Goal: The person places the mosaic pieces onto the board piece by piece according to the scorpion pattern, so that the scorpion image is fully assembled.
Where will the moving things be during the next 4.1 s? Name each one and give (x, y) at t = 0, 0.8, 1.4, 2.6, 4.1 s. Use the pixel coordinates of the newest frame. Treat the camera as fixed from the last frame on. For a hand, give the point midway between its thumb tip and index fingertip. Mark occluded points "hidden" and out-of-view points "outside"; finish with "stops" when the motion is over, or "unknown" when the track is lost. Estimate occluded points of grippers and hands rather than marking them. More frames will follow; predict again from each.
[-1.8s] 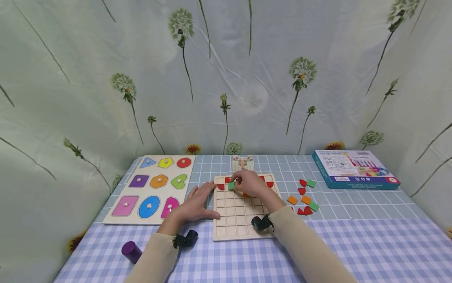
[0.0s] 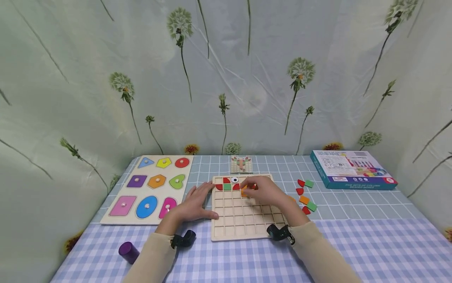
orange square tile: (291, 200) (291, 200) (291, 200) (287, 199) (278, 186)
right hand: (240, 192) (266, 186) (274, 194) (285, 201) (274, 187)

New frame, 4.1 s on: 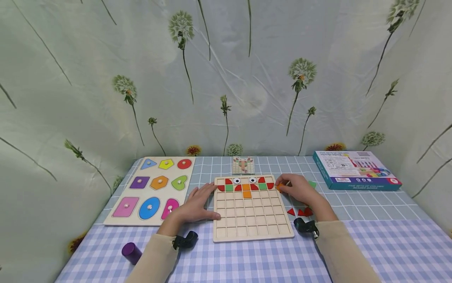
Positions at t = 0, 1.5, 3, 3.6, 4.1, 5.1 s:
orange square tile: (280, 187) (271, 186) (251, 200) stops
right hand: (276, 188) (268, 189) (251, 202) (248, 205) (263, 196) (299, 200)

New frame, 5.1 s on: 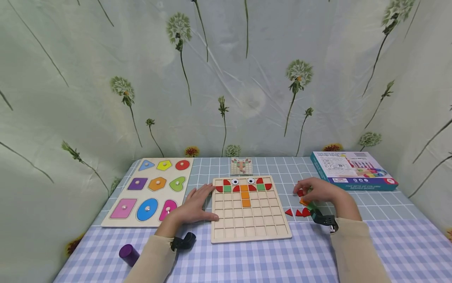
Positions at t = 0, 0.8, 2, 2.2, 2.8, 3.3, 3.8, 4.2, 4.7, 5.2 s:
orange square tile: (304, 202) (298, 200) (282, 192) (280, 191) (273, 188) (259, 197) (249, 208) stops
right hand: (297, 200) (298, 202) (280, 194) (279, 192) (271, 190) (257, 200) (248, 212) (246, 213) (248, 207) (262, 191)

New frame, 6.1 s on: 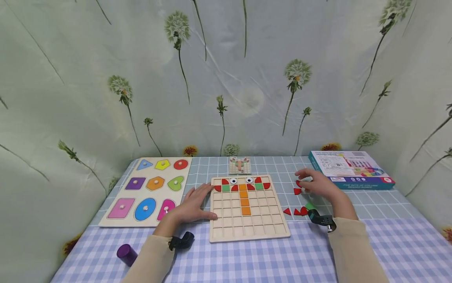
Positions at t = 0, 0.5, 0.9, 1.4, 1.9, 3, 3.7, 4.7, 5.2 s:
red quarter-circle tile: (299, 183) (300, 185) (300, 186) (302, 185) (301, 183) (286, 181) (275, 184) (263, 189) (258, 191)
right hand: (295, 181) (297, 188) (297, 190) (298, 189) (297, 189) (283, 182) (273, 184) (260, 190) (256, 193)

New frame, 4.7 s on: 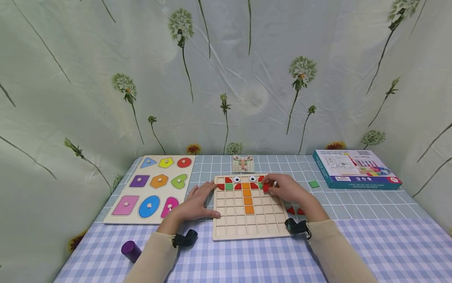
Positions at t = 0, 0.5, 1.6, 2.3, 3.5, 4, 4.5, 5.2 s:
red quarter-circle tile: (266, 188) (262, 190) (256, 193) (256, 193) (240, 199) stops
right hand: (264, 189) (259, 192) (256, 195) (253, 195) (235, 198) (234, 202) (234, 203) (263, 184)

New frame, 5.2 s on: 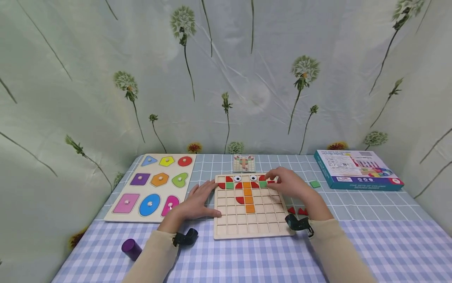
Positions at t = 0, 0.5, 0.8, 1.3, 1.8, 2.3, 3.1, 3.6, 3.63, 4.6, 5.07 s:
green square tile: (315, 184) hidden hidden hidden hidden (313, 183) (279, 173) (260, 178) (259, 179) (244, 189) (241, 191)
right hand: (264, 184) (286, 187) (292, 193) (289, 192) (300, 185) (310, 187) (276, 174) (256, 179) (255, 180) (241, 190) (238, 193)

